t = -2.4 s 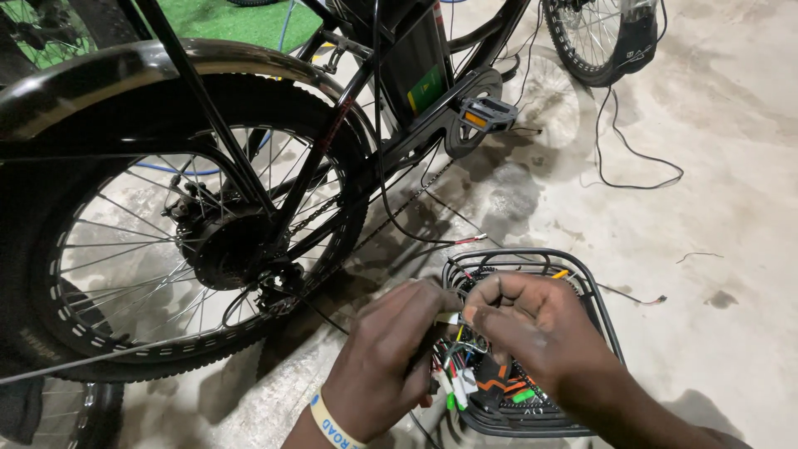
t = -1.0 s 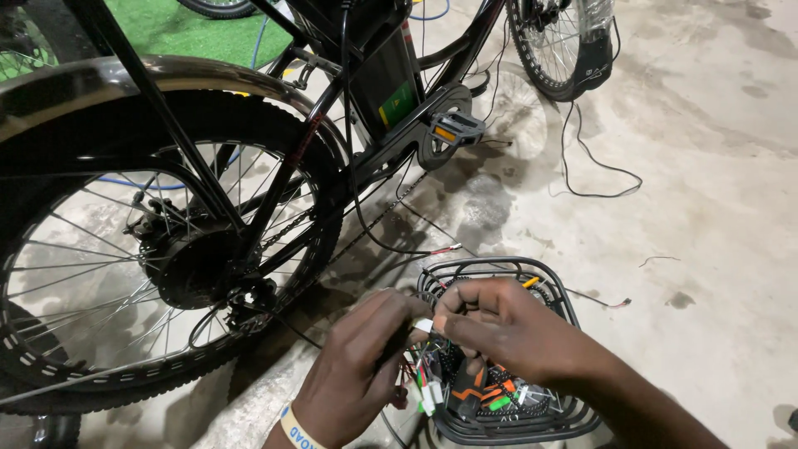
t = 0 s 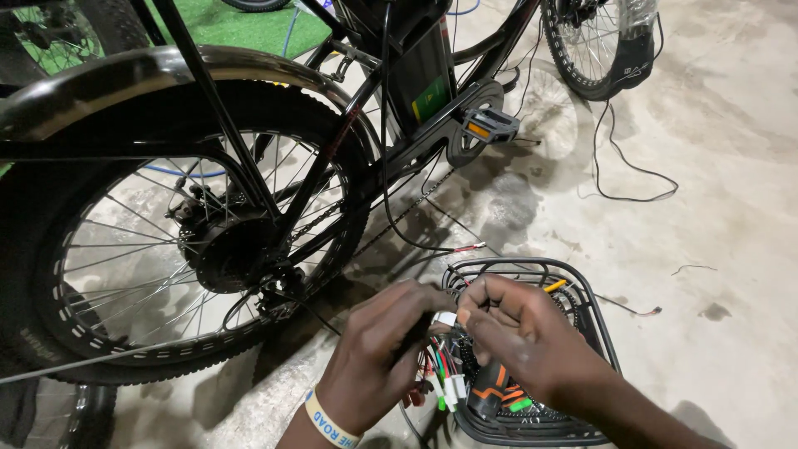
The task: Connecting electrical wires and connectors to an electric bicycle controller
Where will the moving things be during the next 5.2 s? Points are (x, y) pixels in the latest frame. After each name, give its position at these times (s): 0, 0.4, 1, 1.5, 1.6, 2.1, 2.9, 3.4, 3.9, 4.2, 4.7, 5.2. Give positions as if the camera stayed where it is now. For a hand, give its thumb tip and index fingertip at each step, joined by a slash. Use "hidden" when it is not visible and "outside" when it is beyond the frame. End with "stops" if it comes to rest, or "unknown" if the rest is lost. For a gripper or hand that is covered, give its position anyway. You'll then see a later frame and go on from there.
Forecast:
multicolored wire harness with connectors: (441, 353) (451, 357) (441, 329) (427, 330) (426, 330) (428, 331) (434, 333) (434, 336) (426, 337) stops
left hand: (416, 343)/(449, 310) (421, 349)/(452, 314) (422, 280)/(425, 270) (420, 288)/(430, 275) (423, 290)/(429, 278) (422, 291)/(430, 279) (427, 300)/(431, 285) (428, 295)/(433, 288) (421, 289)/(431, 278) (425, 289)/(432, 282) (420, 287)/(428, 285) (421, 284)/(424, 271)
right hand: (463, 322)/(464, 328) (468, 326)/(468, 334) (461, 309)/(447, 280) (465, 304)/(462, 299) (467, 313)/(465, 297) (461, 311)/(455, 283) (459, 316)/(463, 298) (463, 308)/(460, 273) (464, 298)/(460, 296) (464, 295)/(460, 286) (465, 309)/(457, 303) (479, 330)/(459, 319)

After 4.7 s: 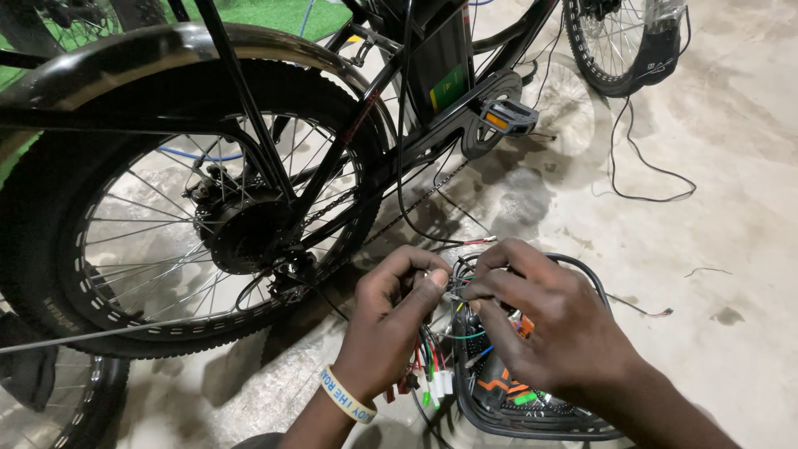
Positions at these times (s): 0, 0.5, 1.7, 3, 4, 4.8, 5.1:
multicolored wire harness with connectors: (439, 334) (440, 329) (448, 325) (461, 306) (459, 318) (463, 314) (462, 322)
left hand: (439, 281)/(448, 279) (441, 278)/(444, 265) (441, 286)/(448, 265) (436, 282)/(442, 248) (449, 288)/(443, 262) (445, 292)/(452, 271) (445, 298)/(451, 275)
right hand: (485, 305)/(477, 299) (496, 328)/(476, 315) (480, 310)/(472, 277) (515, 265)/(502, 237) (490, 285)/(478, 277) (494, 284)/(483, 268) (498, 287)/(491, 277)

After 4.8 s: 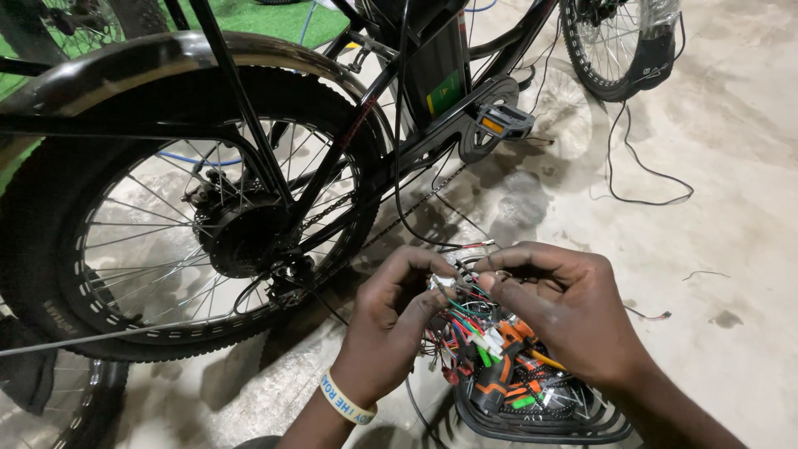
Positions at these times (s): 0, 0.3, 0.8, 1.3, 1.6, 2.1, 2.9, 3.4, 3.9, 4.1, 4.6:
multicolored wire harness with connectors: (461, 319) (460, 328) (457, 333) (467, 334) (468, 335) (474, 340) (478, 338) (469, 351) (472, 351) (467, 346) (466, 348)
left hand: (442, 297)/(449, 277) (443, 304)/(449, 280) (447, 303)/(450, 285) (454, 317)/(459, 292) (463, 312)/(461, 289) (451, 330)/(454, 296) (459, 316)/(469, 292) (450, 336)/(450, 314) (445, 334)/(453, 304) (434, 341)/(465, 284) (424, 347)/(460, 295)
right hand: (491, 289)/(480, 274) (495, 293)/(489, 283) (501, 302)/(485, 285) (489, 302)/(491, 307) (492, 307)/(500, 310) (494, 311)/(500, 312) (493, 309)/(489, 305) (493, 323)/(496, 315) (495, 318)/(495, 318) (488, 319)/(495, 320) (485, 319)/(492, 332)

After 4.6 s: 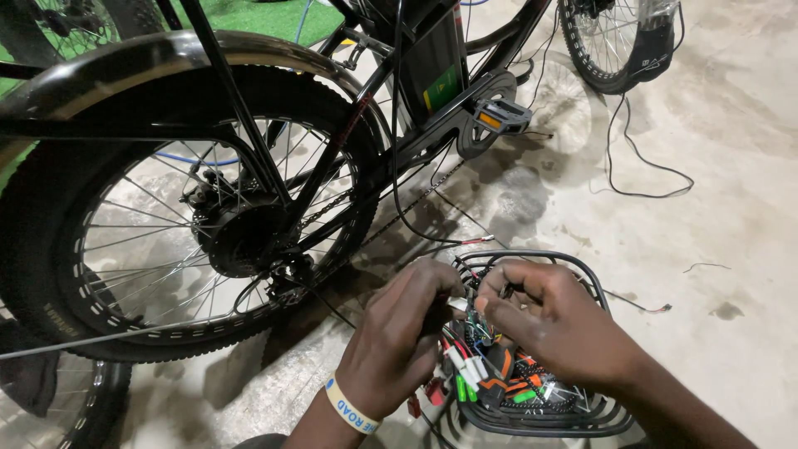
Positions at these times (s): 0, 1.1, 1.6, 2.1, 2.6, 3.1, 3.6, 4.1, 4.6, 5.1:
multicolored wire harness with connectors: (461, 339) (457, 320) (467, 334) (458, 333) (454, 347) (458, 360) (456, 339) (457, 352) (456, 301) (467, 304)
left hand: (419, 339)/(454, 287) (447, 303)/(465, 286) (441, 338)/(444, 346) (446, 307)/(445, 287) (434, 321)/(435, 311) (449, 332)/(436, 324) (422, 330)/(447, 300) (451, 321)/(443, 305) (436, 276)/(436, 252) (447, 289)/(442, 254)
right hand: (481, 310)/(489, 323) (481, 305)/(474, 275) (484, 302)/(480, 303) (480, 313)/(480, 295) (482, 320)/(480, 305) (487, 329)/(479, 309) (482, 328)/(476, 304) (477, 319)/(473, 310) (494, 274)/(484, 230) (513, 254)/(494, 241)

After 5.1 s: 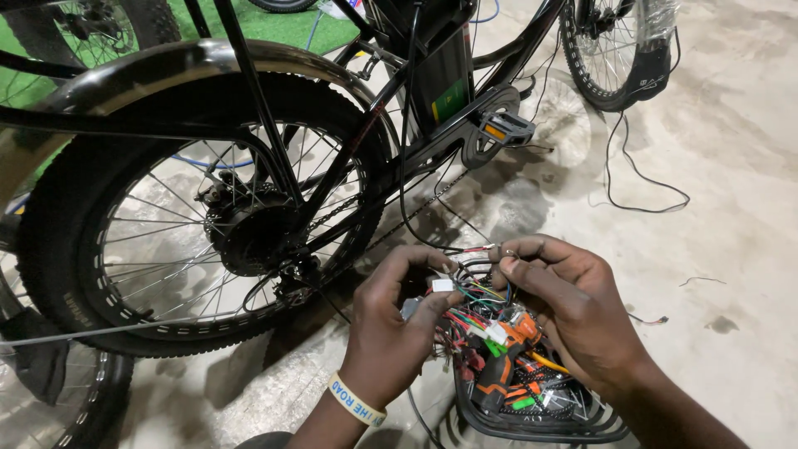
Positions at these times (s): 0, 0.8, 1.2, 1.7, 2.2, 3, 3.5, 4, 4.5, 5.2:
multicolored wire harness with connectors: (469, 317) (463, 335) (454, 334) (461, 335) (453, 338) (457, 344) (454, 349) (459, 350) (465, 364) (460, 346)
left hand: (449, 301)/(446, 267) (456, 305)/(454, 283) (445, 306)/(452, 281) (448, 299)/(458, 287) (447, 296)/(457, 284) (442, 306)/(458, 288) (451, 311)/(461, 291) (451, 320)/(465, 303) (455, 336)/(465, 318) (435, 337)/(457, 307)
right hand: (514, 270)/(496, 256) (500, 296)/(498, 285) (498, 296)/(502, 291) (494, 312)/(491, 297) (491, 315)/(490, 307) (486, 317)/(488, 310) (492, 323)/(485, 309) (504, 319)/(494, 331) (488, 332)/(488, 336) (490, 338)/(491, 345)

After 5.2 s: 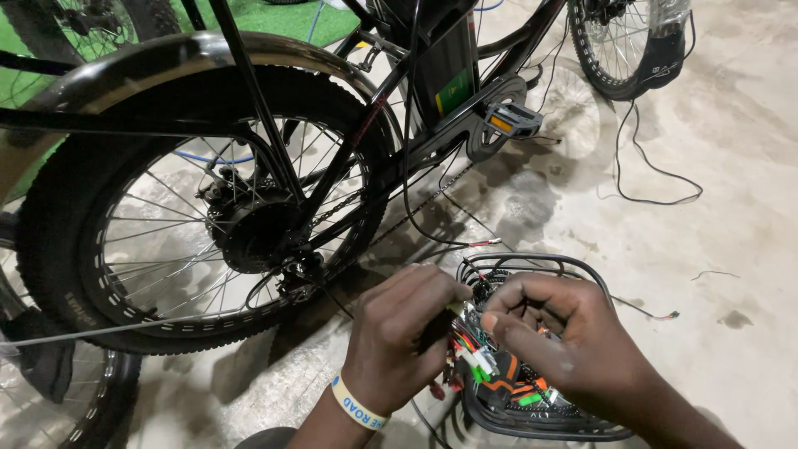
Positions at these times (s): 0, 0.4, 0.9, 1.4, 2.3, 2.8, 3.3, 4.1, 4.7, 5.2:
multicolored wire harness with connectors: (465, 339) (478, 339) (475, 341) (486, 357) (479, 340) (457, 330) (454, 334) (446, 338) (446, 341) (455, 343)
left hand: (439, 330)/(462, 299) (468, 319)/(462, 304) (463, 321)/(471, 305) (465, 338)/(471, 316) (461, 317)/(461, 300) (443, 283)/(450, 281) (440, 275)/(452, 283) (436, 270)/(452, 286) (445, 278)/(459, 291) (455, 285)/(459, 301)
right hand: (496, 331)/(496, 338) (507, 310)/(497, 314) (501, 315)/(498, 319) (500, 322)/(504, 324) (491, 308)/(490, 317) (475, 312)/(476, 284) (484, 301)/(476, 253) (483, 302)/(485, 291) (486, 298)/(489, 286) (491, 306)/(485, 285)

